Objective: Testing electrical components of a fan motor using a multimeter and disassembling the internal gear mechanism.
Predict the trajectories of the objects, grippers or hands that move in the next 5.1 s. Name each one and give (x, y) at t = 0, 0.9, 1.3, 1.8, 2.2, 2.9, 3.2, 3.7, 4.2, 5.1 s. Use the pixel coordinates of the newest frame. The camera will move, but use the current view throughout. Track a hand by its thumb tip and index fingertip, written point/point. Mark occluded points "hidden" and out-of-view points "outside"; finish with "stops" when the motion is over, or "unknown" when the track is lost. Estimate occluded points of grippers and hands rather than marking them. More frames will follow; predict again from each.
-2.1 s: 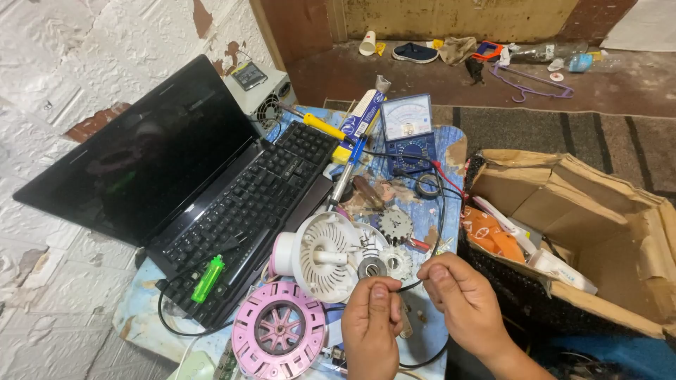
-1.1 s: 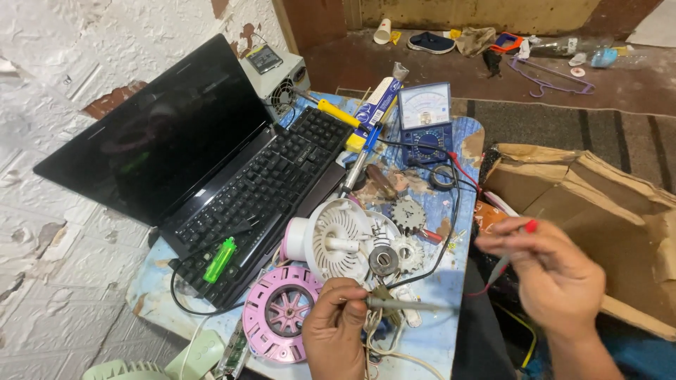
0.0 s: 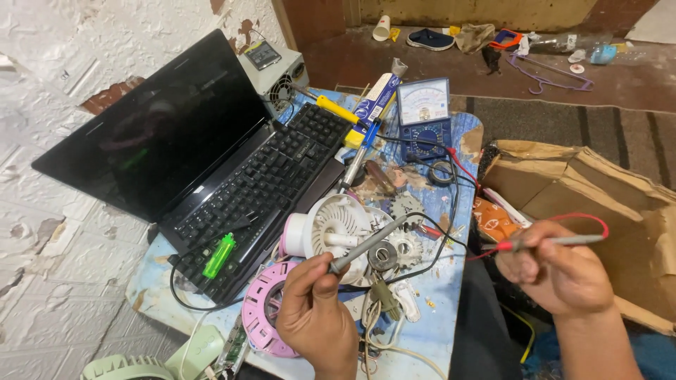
red-tipped multimeter probe: (551, 242) (446, 297) (463, 284) (454, 277) (449, 276) (449, 273) (448, 272) (450, 270) stops
black-tipped multimeter probe: (367, 244) (409, 283) (418, 264) (412, 260) (408, 261) (409, 260) stops
pink round fan cover: (285, 309) (285, 309) (285, 309) (285, 309) (285, 309) (291, 309) (275, 314) (225, 251) (265, 184) (262, 192)
left hand: (330, 275)/(323, 268) (380, 287)/(380, 280) (336, 300)/(343, 291) (345, 310)/(341, 301) (340, 286)/(314, 256) (248, 312)/(242, 291) (230, 321)/(226, 295) (170, 274)/(161, 245) (227, 192)/(220, 172) (288, 286)/(289, 275)
right hand: (544, 248)/(529, 245) (435, 307)/(413, 290) (433, 290)/(429, 271) (427, 283)/(423, 263) (425, 279)/(421, 262) (426, 276)/(422, 260) (426, 275)/(421, 259) (429, 272)/(423, 258) stops

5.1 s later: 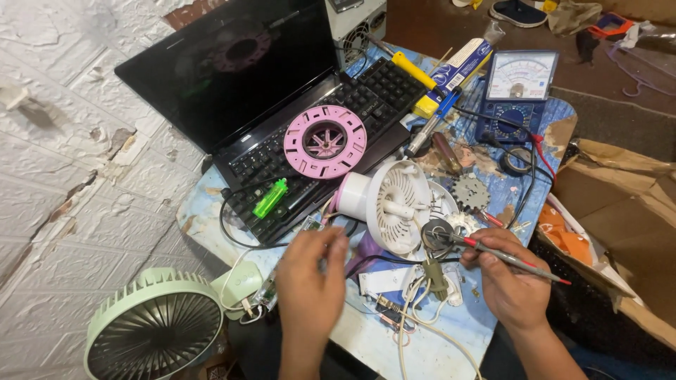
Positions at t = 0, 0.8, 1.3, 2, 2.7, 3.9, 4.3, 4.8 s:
red-tipped multimeter probe: (509, 260) (520, 260) (550, 262) (552, 261) (545, 261) (482, 307) (491, 320) (406, 364)
black-tipped multimeter probe: (470, 243) (484, 247) (525, 250) (529, 251) (522, 252) (474, 312) (481, 315) (443, 358)
left hand: (342, 242)/(342, 231) (417, 270)/(429, 243) (422, 259)/(447, 221) (410, 253)/(428, 232) (403, 257)/(425, 223) (429, 279)/(432, 275) (431, 298)/(445, 288) (393, 342)/(408, 333)
right hand: (486, 258)/(484, 241) (499, 258)/(495, 244) (534, 259)/(532, 246) (530, 257)/(529, 244) (525, 258)/(521, 246) (446, 315)/(445, 289) (485, 323)/(482, 292) outside/(405, 357)

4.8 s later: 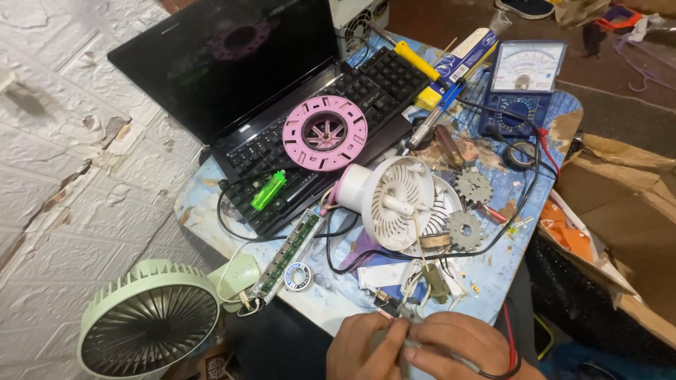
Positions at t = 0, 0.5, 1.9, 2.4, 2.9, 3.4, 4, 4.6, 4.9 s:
red-tipped multimeter probe: (405, 357) (360, 343) stops
black-tipped multimeter probe: (441, 350) (498, 284) (488, 278) (493, 274) (494, 274) (495, 273) (492, 274) (501, 273) (498, 273)
left hand: (392, 334)/(407, 326) (361, 310)/(369, 304) (385, 316)/(381, 298) stops
right hand: (417, 373)/(404, 349) (485, 285)/(507, 275) (470, 276)/(485, 282) (475, 269)/(483, 275) (473, 270)/(483, 275) (475, 269)/(484, 275) (473, 269)/(481, 274) (481, 269)/(490, 274) (478, 267)/(488, 273)

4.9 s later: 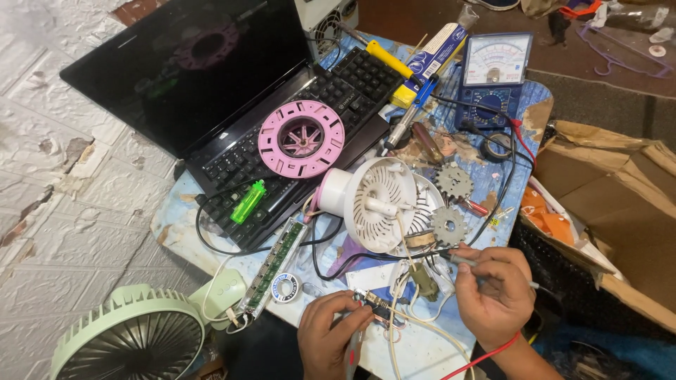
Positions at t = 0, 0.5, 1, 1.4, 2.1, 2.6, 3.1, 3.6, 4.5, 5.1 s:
red-tipped multimeter probe: (352, 347) (353, 347) (352, 347) (344, 355) (348, 352) (352, 342) (353, 340) (349, 329) (359, 329) (357, 329)
black-tipped multimeter probe: (482, 267) (484, 267) (462, 292) (404, 308) (419, 288) (421, 291) (423, 291) (420, 295) (485, 290) (480, 287)
small wired circuit board: (376, 307) (376, 307) (376, 307) (376, 307) (374, 304) (377, 300) (378, 297) (379, 295) (392, 292) (392, 292)
left hand: (375, 316)/(370, 304) (375, 315)/(369, 302) (372, 311)/(369, 303) (365, 317)/(363, 312) (367, 319)/(366, 312) (376, 307)/(372, 298) (378, 304)/(371, 296) (373, 293)/(367, 287) (380, 294)/(374, 284) (379, 295)/(373, 285)
right hand: (463, 263)/(472, 268) (466, 263)/(476, 268) (435, 291)/(437, 285) (392, 313)/(375, 297) (387, 304)/(382, 289) (390, 308)/(389, 292) (390, 303)/(389, 290) (389, 310)/(386, 293) (466, 291)/(471, 284) (456, 283)/(458, 278)

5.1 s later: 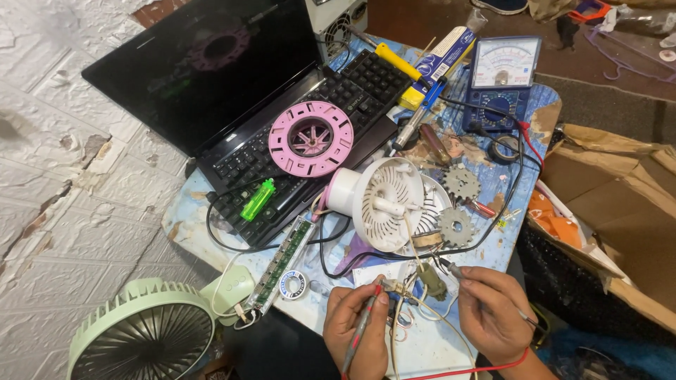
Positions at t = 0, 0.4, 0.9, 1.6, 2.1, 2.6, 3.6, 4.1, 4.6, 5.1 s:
red-tipped multimeter probe: (361, 327) (362, 328) (362, 332) (401, 321) (408, 295) stops
black-tipped multimeter probe: (484, 288) (485, 286) (488, 292) (498, 288) (502, 286) (498, 282) stops
left hand: (383, 294)/(377, 284) (383, 294)/(378, 284) (382, 295)/(380, 286) (420, 305)/(416, 289) (425, 279)/(421, 268) stops
right hand: (460, 284)/(462, 279) (461, 283)/(463, 280) (467, 289)/(467, 287) (478, 281)/(486, 277) (476, 280)/(486, 275) (473, 280)/(483, 274) stops

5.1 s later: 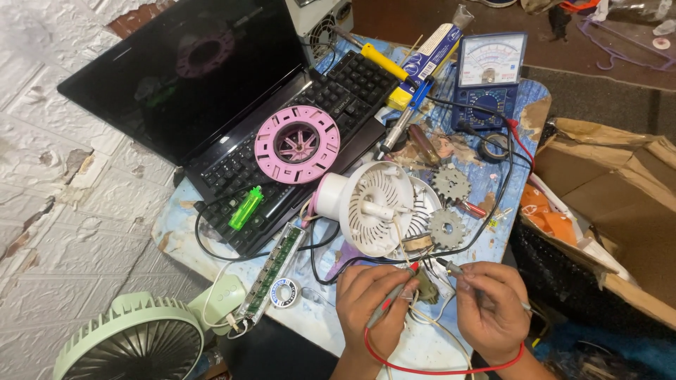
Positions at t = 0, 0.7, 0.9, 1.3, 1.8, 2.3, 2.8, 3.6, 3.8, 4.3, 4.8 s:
red-tipped multimeter probe: (390, 301) (388, 299) (384, 305) (481, 295) (519, 176) (465, 151) stops
black-tipped multimeter probe: (481, 284) (483, 284) (482, 287) (482, 291) (520, 184) (486, 162) (494, 165) stops
small round metal motor: (417, 243) (417, 243) (417, 243) (417, 243) (417, 243) (417, 243) (420, 243) (430, 245) (424, 253) (416, 265) (416, 265)
left hand: (415, 281)/(408, 273) (412, 280)/(408, 273) (410, 284)/(405, 276) (447, 288)/(442, 265) (436, 276)/(427, 253) (416, 281)/(410, 263) (397, 261)/(411, 226) (414, 260)/(424, 245) (407, 272)/(415, 260) (412, 282)/(409, 261) (415, 280)/(416, 264)
right hand: (461, 281)/(469, 274) (463, 278)/(470, 273) (463, 284)/(468, 279) (450, 326)/(474, 275) (554, 157)/(545, 153) (490, 144)/(479, 152) (482, 202)/(472, 186) (442, 259)/(436, 229) (440, 268)/(436, 237) (429, 286)/(447, 246) (432, 276)/(447, 248)

